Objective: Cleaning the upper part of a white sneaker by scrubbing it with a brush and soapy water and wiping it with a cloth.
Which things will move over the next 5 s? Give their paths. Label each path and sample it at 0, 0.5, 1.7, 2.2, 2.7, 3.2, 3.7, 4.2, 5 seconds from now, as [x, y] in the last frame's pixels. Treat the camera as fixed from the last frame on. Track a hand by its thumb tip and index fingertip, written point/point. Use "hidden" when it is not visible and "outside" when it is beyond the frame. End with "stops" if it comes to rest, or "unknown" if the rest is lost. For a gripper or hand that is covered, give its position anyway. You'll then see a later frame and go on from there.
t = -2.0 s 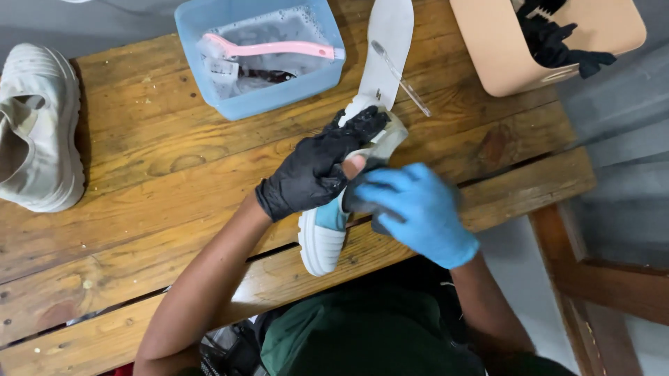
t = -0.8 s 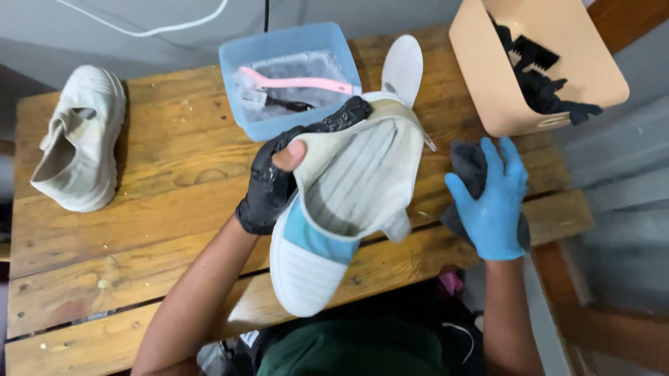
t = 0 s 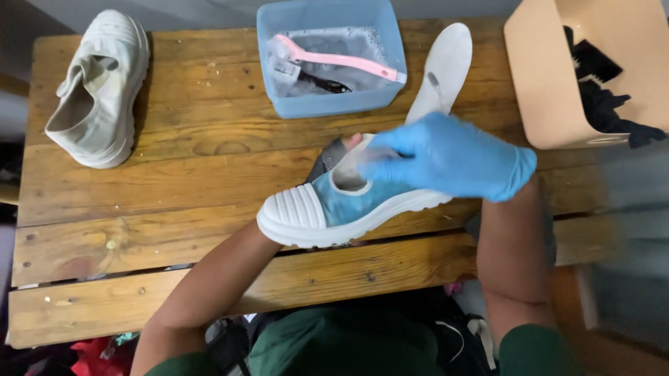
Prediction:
tie-dye sneaker with pink strap: [350, 198] [359, 201] [383, 201] [380, 201] [379, 204] [390, 188] [394, 200] [394, 197] [395, 207]
left hand: [327, 147]/[344, 140] [352, 152]/[374, 153] [388, 181]/[389, 138] [376, 189]/[375, 119] [384, 174]/[376, 121] [382, 157]/[406, 163] [371, 210]/[401, 172] [371, 210]/[397, 162] [415, 209]/[414, 91]
right hand: [369, 168]/[404, 177] [368, 132]/[412, 142] [408, 181]/[406, 177] [392, 173]/[399, 171] [380, 179]/[403, 174] [413, 211]/[447, 209] [395, 258]/[431, 250] [408, 240]/[431, 239] [414, 240]/[438, 236]

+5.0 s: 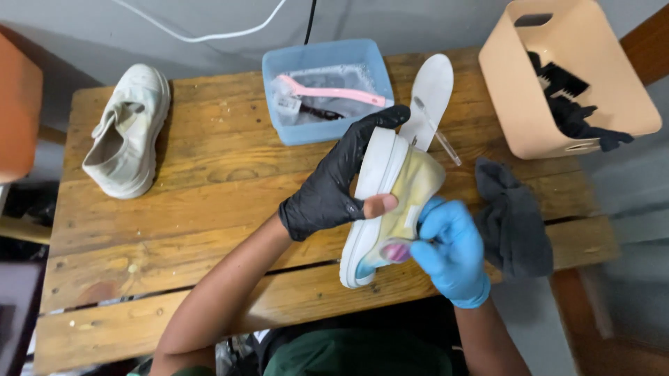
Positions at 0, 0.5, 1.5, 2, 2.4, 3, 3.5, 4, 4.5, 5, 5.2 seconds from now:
tie-dye sneaker with pink strap: [389, 207] [378, 188] [445, 109] [477, 66] [383, 90] [351, 126] [374, 153] [409, 115] [411, 120] [364, 145] [364, 151]
left hand: [404, 201]/[394, 107] [365, 177]/[363, 109] [340, 86]/[384, 97] [398, 88]/[375, 23] [284, 33]/[337, 19] [310, 52]/[354, 39] [369, 71]/[405, 80] [367, 131]/[356, 151] [397, 157]/[396, 157] [366, 130]/[354, 144] [352, 161]/[341, 172]
right hand: [410, 240]/[431, 234] [422, 171]/[448, 169] [459, 75]/[440, 60] [478, 83]/[469, 43] [463, 149]/[450, 101] [455, 72]/[470, 17] [422, 63]/[426, 16] [450, 38]/[455, 10] [449, 40]/[450, 13] [447, 99]/[445, 94] [434, 133]/[440, 126]

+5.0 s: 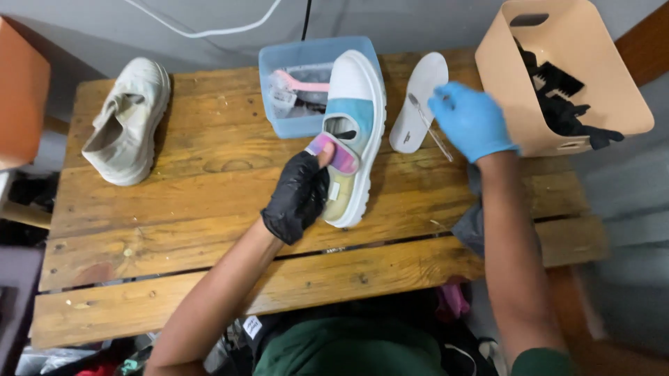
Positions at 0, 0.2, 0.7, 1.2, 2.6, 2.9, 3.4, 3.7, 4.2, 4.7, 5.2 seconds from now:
tie-dye sneaker with pink strap: [350, 141] [352, 148] [333, 149] [303, 123] [371, 199] [376, 206] [372, 206] [354, 177] [351, 173] [345, 161] [350, 175]
dark grey cloth: [473, 219] [473, 219] [473, 219] [473, 219] [473, 219] [473, 219] [473, 219] [473, 219] [489, 209] [416, 94] [410, 77]
clear toothbrush: [431, 127] [427, 119] [407, 87] hidden [386, 201] [394, 195] [380, 194] [359, 170] [360, 163] [361, 157] [361, 151]
white insole: [419, 102] [419, 102] [419, 102] [419, 102] [419, 102] [419, 102] [419, 102] [419, 102] [419, 102] [403, 92] [398, 91]
left hand: [351, 126]/[341, 140] [340, 157]/[330, 168] [305, 156]/[311, 151] [281, 157]/[276, 183] [365, 158]/[359, 166] [374, 178]/[361, 188] [367, 169]/[364, 184] [353, 140]/[357, 160] [352, 140]/[359, 163] [339, 119]/[316, 138] [359, 156]/[340, 163]
right hand: [438, 98]/[437, 93] [428, 133]/[434, 125] [430, 103]/[430, 96] [371, 68]/[372, 83] [406, 219]/[405, 213] [406, 215]/[406, 209] [402, 205]/[406, 212] [389, 171]/[392, 180] [480, 209]/[516, 212] [447, 87]/[427, 80] [382, 170]/[381, 166]

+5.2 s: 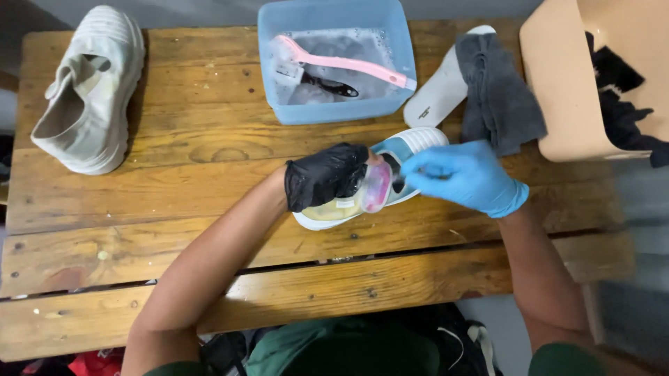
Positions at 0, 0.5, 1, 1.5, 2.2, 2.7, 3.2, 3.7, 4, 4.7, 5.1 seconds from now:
tie-dye sneaker with pink strap: [371, 183] [372, 180] [367, 173] [367, 166] [370, 170] [369, 170] [366, 160] [365, 161] [365, 164] [368, 172] [368, 172]
clear toothbrush: [402, 178] [397, 192] [403, 164] [396, 169] [391, 179] [408, 155] [408, 75] [387, 36] [414, 61] [385, 188] [383, 187]
left hand: [384, 160]/[361, 168] [376, 145]/[362, 157] [372, 142]/[357, 148] [364, 117]/[339, 136] [376, 132]/[351, 150] [368, 127]/[347, 143] [361, 119]/[364, 135] [366, 126]/[377, 123] [369, 125]/[376, 140] [395, 143]/[392, 135] [396, 149]/[392, 147]
right hand: [408, 176]/[408, 173] [402, 192]/[404, 189] [414, 166]/[413, 163] [402, 175]/[401, 170] [398, 174]/[400, 168] [418, 159]/[417, 151] [430, 69]/[430, 90] [407, 32]/[403, 35] [438, 61]/[436, 66] [398, 207]/[395, 196] [396, 195]/[393, 189]

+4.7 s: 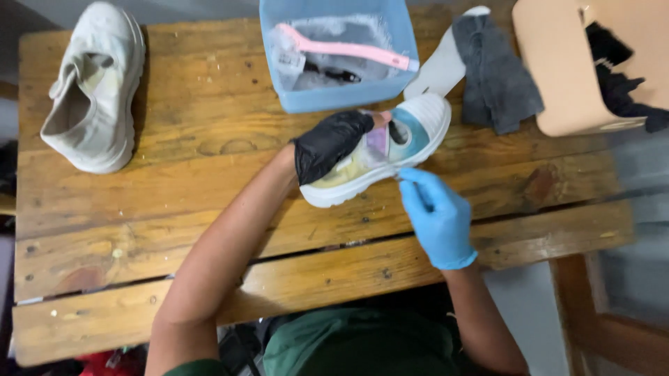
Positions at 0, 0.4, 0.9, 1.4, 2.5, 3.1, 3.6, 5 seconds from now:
tie-dye sneaker with pink strap: [376, 151] [377, 151] [381, 157] [381, 152] [384, 166] [385, 175] [386, 166] [386, 170]
clear toothbrush: [393, 167] [391, 166] [404, 161] [399, 168] [412, 177] [405, 203] [404, 195] [433, 200]
left hand: [403, 119]/[397, 114] [405, 124]/[398, 126] [406, 131]/[406, 140] [403, 128]/[406, 146] [409, 140]/[403, 159] [396, 165]/[387, 182] [394, 154]/[385, 170] [374, 188]/[368, 178]
right hand: [406, 184]/[404, 174] [404, 174]/[401, 167] [412, 173]/[410, 163] [414, 179]/[410, 173] [430, 173]/[424, 173] [418, 200]/[410, 201] [414, 190]/[408, 191] [449, 219]/[443, 200]

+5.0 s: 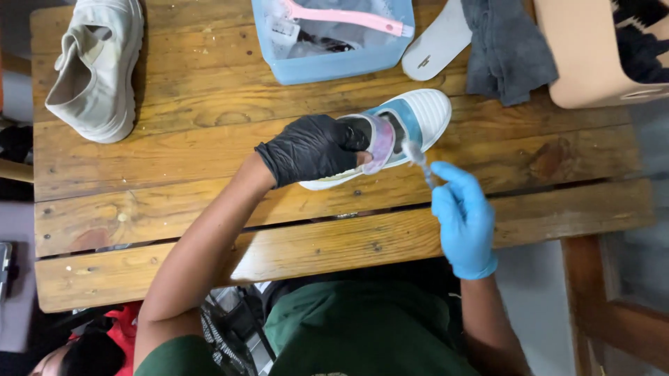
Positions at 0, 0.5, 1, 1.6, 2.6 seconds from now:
tie-dye sneaker with pink strap: [378, 139] [379, 128] [376, 117] [377, 119] [384, 126]
clear toothbrush: [425, 170] [379, 157] [367, 153] [359, 170] [398, 148]
left hand: [364, 157]/[361, 148] [356, 102]/[356, 115] [348, 97]/[351, 104] [353, 98]/[353, 107] [362, 113]/[364, 119]
right hand: [441, 190]/[435, 170] [392, 174]/[386, 161] [372, 174]/[367, 171] [366, 184]/[362, 184] [406, 167]/[404, 161]

